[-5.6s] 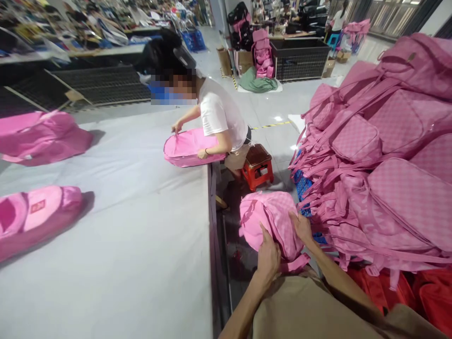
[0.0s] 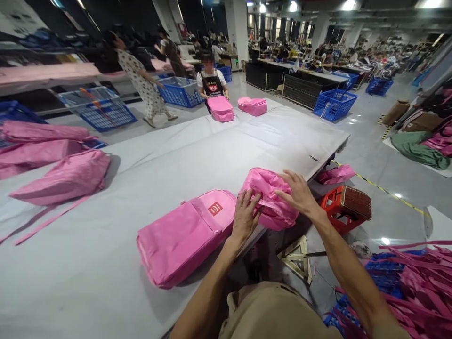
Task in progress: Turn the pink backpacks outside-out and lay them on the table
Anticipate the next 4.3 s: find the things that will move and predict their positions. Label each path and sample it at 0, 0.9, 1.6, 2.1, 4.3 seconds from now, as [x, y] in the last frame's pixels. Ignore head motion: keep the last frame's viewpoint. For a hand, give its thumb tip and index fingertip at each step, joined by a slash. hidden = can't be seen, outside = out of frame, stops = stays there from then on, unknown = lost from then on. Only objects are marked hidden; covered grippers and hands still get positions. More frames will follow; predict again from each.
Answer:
pink backpack with checkered outside: [269, 198] [267, 188] [266, 191] [263, 194] [358, 241]
left hand: [260, 207]/[261, 194] [265, 212]/[260, 197] [261, 208]/[258, 196] [243, 218]/[242, 226] [367, 219]/[349, 221]
right hand: [274, 192]/[277, 179] [275, 170]/[282, 170] [273, 173]/[280, 174] [279, 172]/[286, 174] [373, 219]/[377, 236]

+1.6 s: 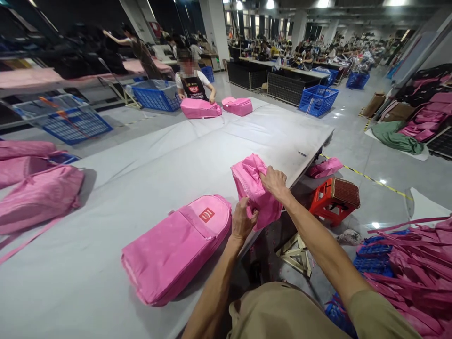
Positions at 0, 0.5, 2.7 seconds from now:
pink backpack with checkered outside: [257, 191] [255, 194] [348, 229]
left hand: [253, 208]/[248, 197] [235, 221]/[236, 229] [355, 207]/[339, 212]
right hand: [261, 172]/[269, 172] [267, 171]/[274, 172] [360, 207]/[365, 222]

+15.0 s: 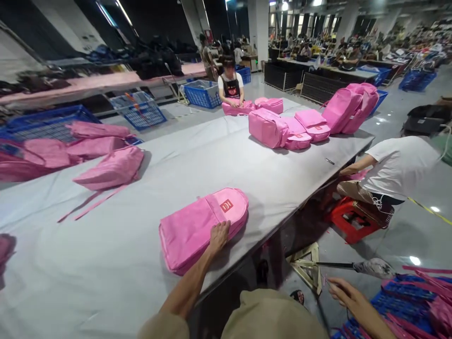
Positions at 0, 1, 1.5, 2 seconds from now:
pink backpack with red logo patch: [203, 228] [231, 219] [242, 218] [248, 223]
left hand: [226, 231]/[231, 223] [228, 201]/[228, 209] [235, 207]/[235, 214] [233, 221]/[235, 224]
right hand: [330, 286]/[328, 283] [251, 222]/[251, 209] [264, 232]/[262, 218] unknown

